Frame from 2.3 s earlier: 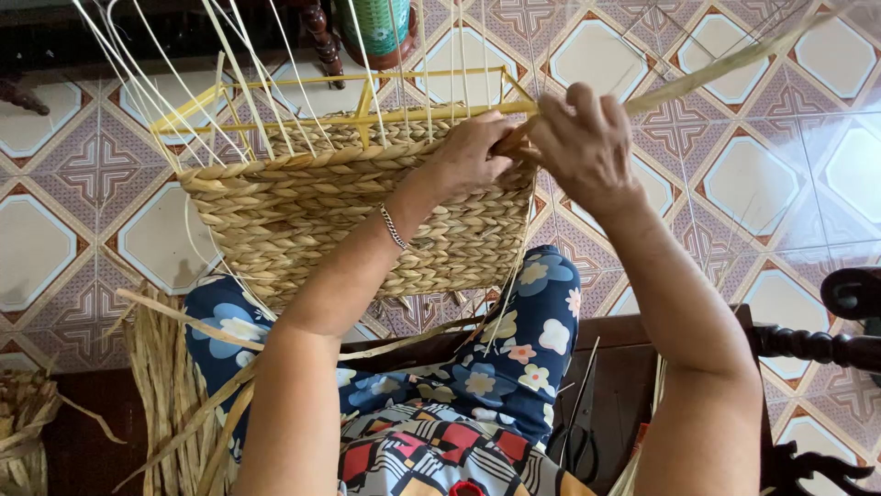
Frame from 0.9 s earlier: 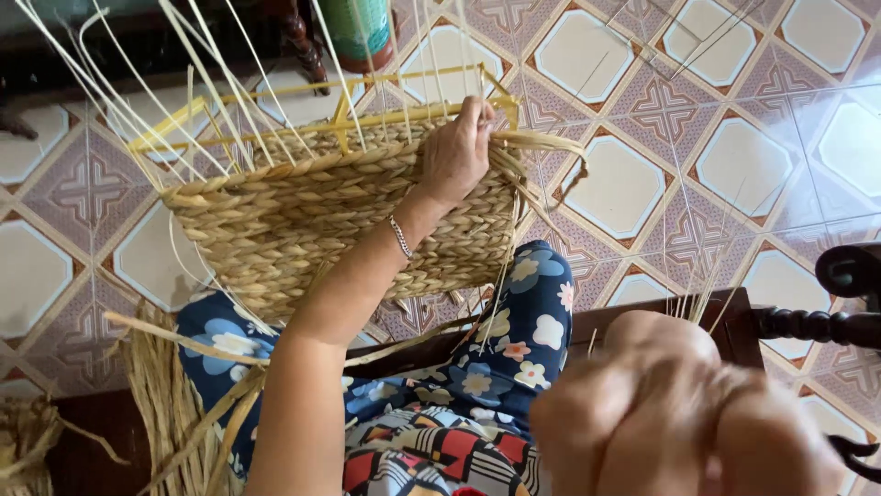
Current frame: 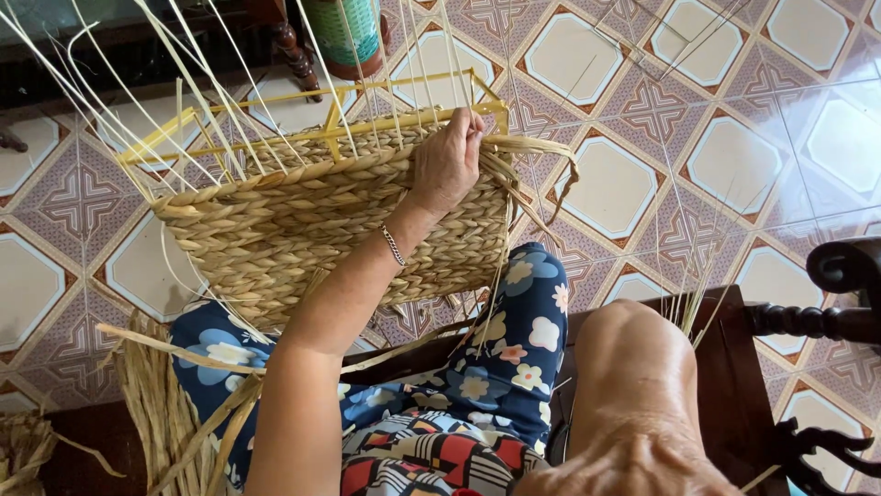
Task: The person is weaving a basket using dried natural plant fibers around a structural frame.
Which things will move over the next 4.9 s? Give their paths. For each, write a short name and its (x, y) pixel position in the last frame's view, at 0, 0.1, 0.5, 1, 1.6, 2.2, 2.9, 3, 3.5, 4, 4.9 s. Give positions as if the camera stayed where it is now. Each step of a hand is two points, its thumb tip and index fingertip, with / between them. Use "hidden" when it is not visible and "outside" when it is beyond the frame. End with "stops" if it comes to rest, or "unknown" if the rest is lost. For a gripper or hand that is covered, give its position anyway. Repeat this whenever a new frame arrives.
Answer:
bunch of dried fiber weaving strands: (542, 149) (543, 151) (537, 146) (527, 158) (538, 105) (523, 132) (519, 90) (518, 96) (520, 102) (511, 119) (550, 158)
left hand: (479, 130)/(477, 125) (481, 134)/(477, 126) (475, 126)/(466, 108) (488, 140)/(496, 135) (490, 135)/(487, 125) (481, 133)/(467, 121) (481, 131)/(475, 131) (484, 133)/(479, 138) (470, 165)/(473, 167) (498, 141)/(483, 134) (501, 117)/(487, 94)
right hand: (574, 479)/(584, 482) (565, 465)/(582, 469) (541, 321)/(563, 336) (508, 197)/(521, 179) (562, 76)/(559, 78) (537, 138)/(543, 142) (523, 99)/(523, 91) (511, 119)/(515, 113) (497, 141)/(483, 133) (497, 136)/(495, 136) (509, 134)/(496, 139)

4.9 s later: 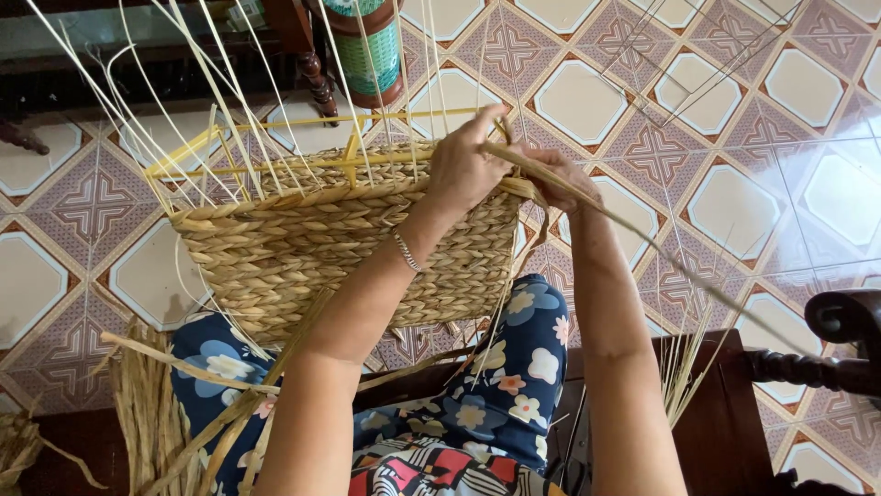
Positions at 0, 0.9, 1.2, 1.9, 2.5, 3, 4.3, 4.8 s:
bunch of dried fiber weaving strands: (564, 185) (549, 191) (501, 157) (530, 162) (575, 160) (623, 155) (569, 159) (535, 148)
left hand: (521, 143)/(508, 121) (512, 150)/(505, 160) (465, 134)/(477, 148) (456, 149)/(447, 135) (420, 168)/(393, 138) (536, 168)/(557, 138) (501, 152)/(504, 148) (492, 155)/(503, 149)
right hand: (525, 158)/(512, 162) (516, 157)/(509, 163) (549, 142)/(540, 142) (592, 134)/(579, 135) (625, 154)/(606, 160) (723, 150)/(702, 132) (533, 168)/(579, 138) (539, 140)/(532, 147)

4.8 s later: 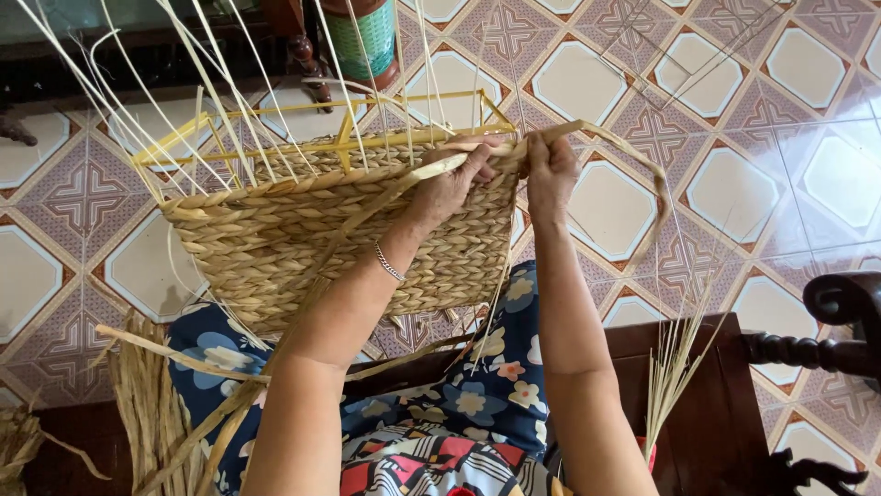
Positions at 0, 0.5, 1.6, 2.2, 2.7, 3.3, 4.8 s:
bunch of dried fiber weaving strands: (530, 142) (487, 212) (456, 267) (450, 261) (416, 250) (400, 152) (389, 203)
left hand: (487, 150)/(498, 143) (494, 189)/(514, 178) (503, 199)/(508, 183) (469, 232)/(477, 216) (362, 289)/(362, 273) (471, 156)/(466, 125) (432, 211)/(429, 202)
right hand: (533, 134)/(526, 141) (524, 137)/(517, 143) (534, 133)/(514, 143) (522, 128)/(503, 143) (516, 132)/(518, 137) (494, 154)/(499, 134) (466, 142)/(471, 134)

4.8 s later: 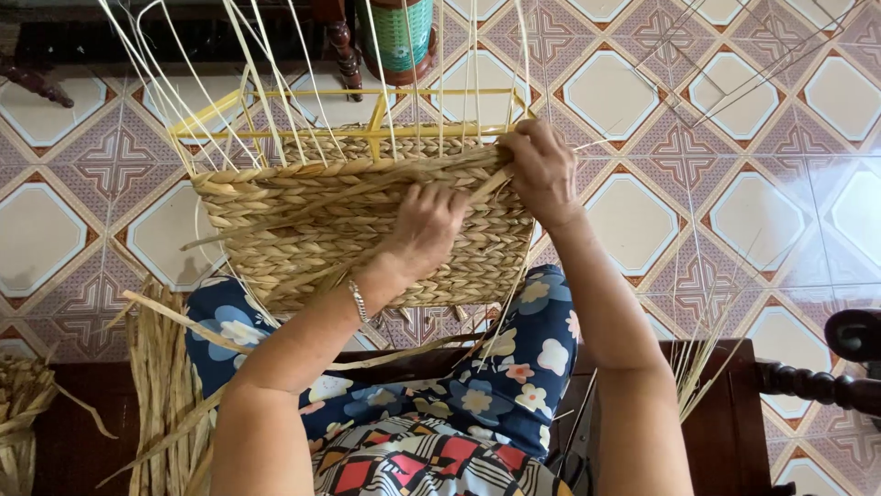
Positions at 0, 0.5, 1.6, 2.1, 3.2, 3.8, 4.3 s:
bunch of dried fiber weaving strands: (420, 193) (415, 148) (414, 238) (418, 214) (357, 159) (382, 143) (360, 156)
left hand: (462, 206)/(459, 196) (498, 183)/(496, 173) (499, 235)/(508, 222) (430, 215)/(412, 163) (438, 163)/(437, 154) (468, 130)/(467, 133) (440, 179)/(424, 140)
right hand: (506, 140)/(511, 133) (511, 150)/(515, 144) (505, 143)/(506, 142) (505, 151)/(502, 153) (487, 164)/(490, 150) (500, 147)/(501, 136) (482, 157)/(483, 153)

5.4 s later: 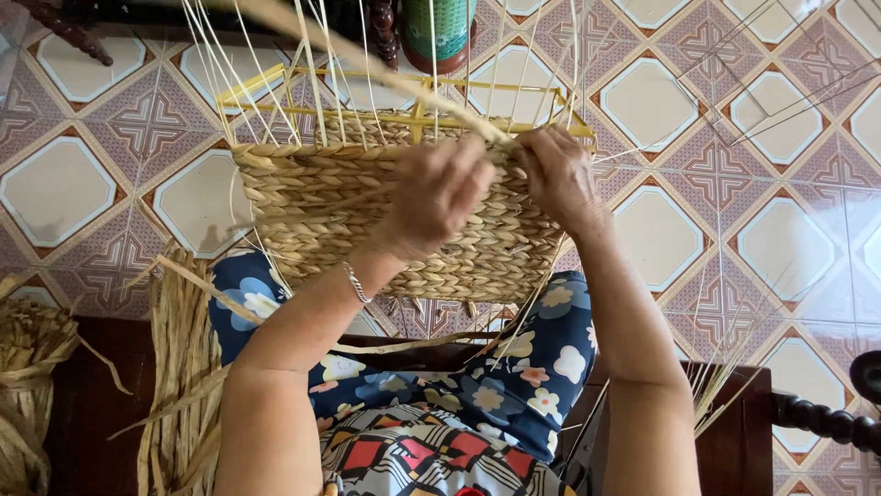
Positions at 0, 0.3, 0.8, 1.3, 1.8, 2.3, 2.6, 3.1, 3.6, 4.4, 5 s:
bunch of dried fiber weaving strands: (406, 90) (380, 114) (414, 153) (440, 166) (421, 149) (413, 170) (389, 206) (416, 223) (418, 221) (446, 209) (419, 159)
long dried fiber strip: (212, 380) (212, 380) (212, 380) (212, 380) (212, 380) (212, 380) (212, 380) (221, 367) (240, 339) (264, 174) (301, 168)
left hand: (486, 157)/(481, 151) (516, 117)/(510, 84) (484, 190)/(495, 178) (417, 169)/(426, 150) (436, 138)/(443, 128) (490, 137)/(485, 136) (449, 191)/(465, 179) (348, 260)/(339, 265) (356, 234)/(351, 233) (476, 148)/(477, 142) (485, 148)/(488, 135)
right hand: (515, 150)/(516, 142) (523, 148)/(525, 141) (506, 140)/(505, 145) (510, 129)/(518, 126) (494, 155)/(489, 140) (511, 134)/(511, 127) (483, 144)/(481, 148) (481, 132)/(491, 148) (487, 144)/(490, 143) (488, 163)/(498, 162) (490, 161)/(501, 160)

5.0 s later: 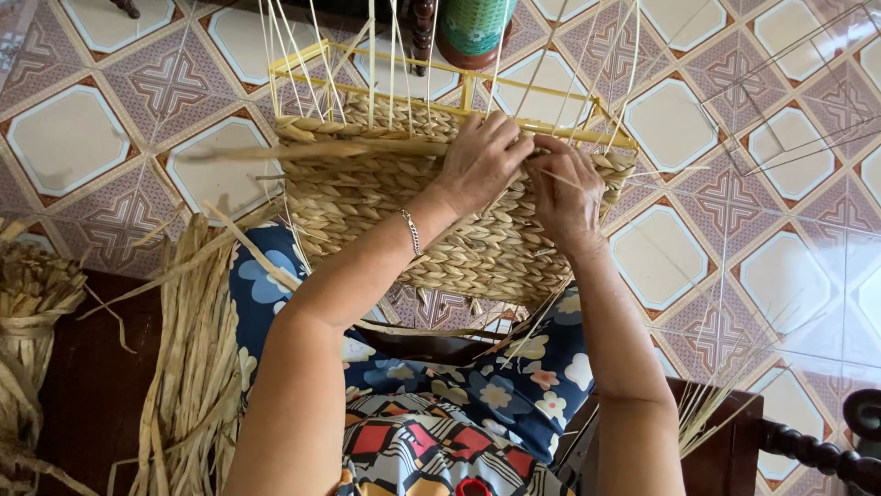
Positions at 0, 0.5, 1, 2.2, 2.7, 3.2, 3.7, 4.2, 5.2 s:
bunch of dried fiber weaving strands: (454, 154) (460, 180) (455, 89) (429, 171) (422, 133) (446, 165) (438, 219) (453, 195) (488, 130)
long dried fiber strip: (344, 149) (357, 167) (331, 199) (318, 226) (260, 108) (256, 171) (316, 152) (316, 165) (294, 193)
left hand: (521, 151)/(525, 138) (449, 202)/(486, 167) (489, 129)/(493, 119) (421, 197)/(429, 175) (472, 157)/(474, 140) (459, 140)/(471, 145) (414, 137)/(410, 124) (469, 232)/(455, 179) (488, 181)/(486, 181)
right hand: (528, 164)/(540, 165) (526, 131)/(519, 131) (519, 150)/(520, 138) (500, 143)/(499, 137) (511, 149)/(508, 144) (501, 138)/(501, 125) (494, 143)/(500, 147) (483, 134)/(486, 128) (480, 189)/(489, 179)

